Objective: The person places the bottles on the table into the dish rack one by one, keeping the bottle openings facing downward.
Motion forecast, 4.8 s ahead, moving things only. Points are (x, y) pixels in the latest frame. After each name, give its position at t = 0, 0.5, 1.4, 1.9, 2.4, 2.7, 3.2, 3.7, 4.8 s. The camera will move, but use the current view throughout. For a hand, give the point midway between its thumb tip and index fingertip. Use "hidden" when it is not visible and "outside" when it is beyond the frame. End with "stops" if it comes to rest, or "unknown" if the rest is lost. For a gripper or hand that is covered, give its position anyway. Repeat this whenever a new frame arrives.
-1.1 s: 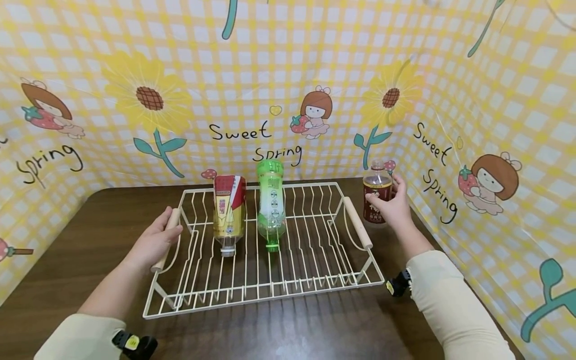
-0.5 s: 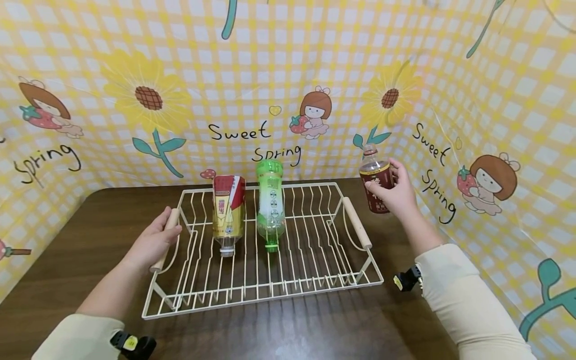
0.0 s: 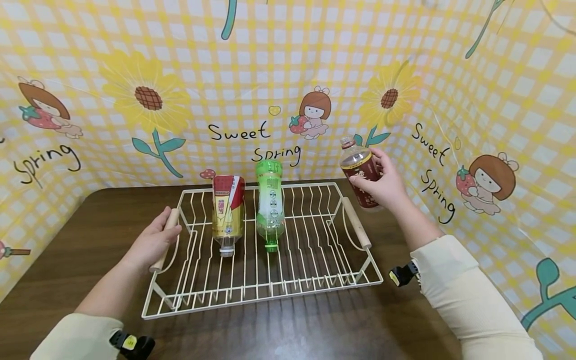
plastic bottle with dark red-brown label: (362, 176) (339, 178) (299, 199) (283, 214) (283, 225) (281, 230) (277, 228) (269, 204) (275, 198)
left hand: (169, 215) (169, 214) (205, 181) (245, 189) (257, 213) (258, 221) (253, 220) (240, 207) (257, 211)
right hand: (351, 162) (324, 163) (284, 188) (268, 208) (264, 222) (261, 227) (265, 219) (285, 193) (284, 188)

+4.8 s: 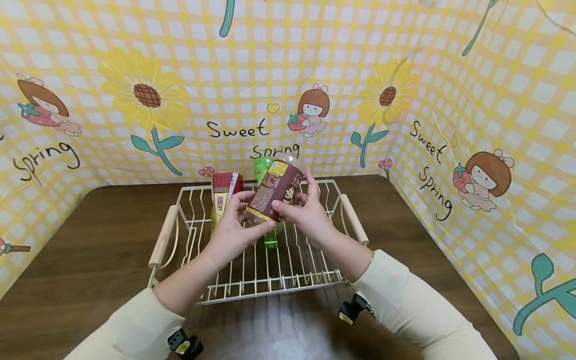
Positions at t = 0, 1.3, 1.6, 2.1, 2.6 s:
plastic bottle with dark red-brown label: (274, 195) (314, 191) (319, 194) (314, 204) (311, 203)
left hand: (255, 208) (170, 206) (167, 215) stops
right hand: (283, 185) (314, 175) (317, 180) (312, 189) (307, 191)

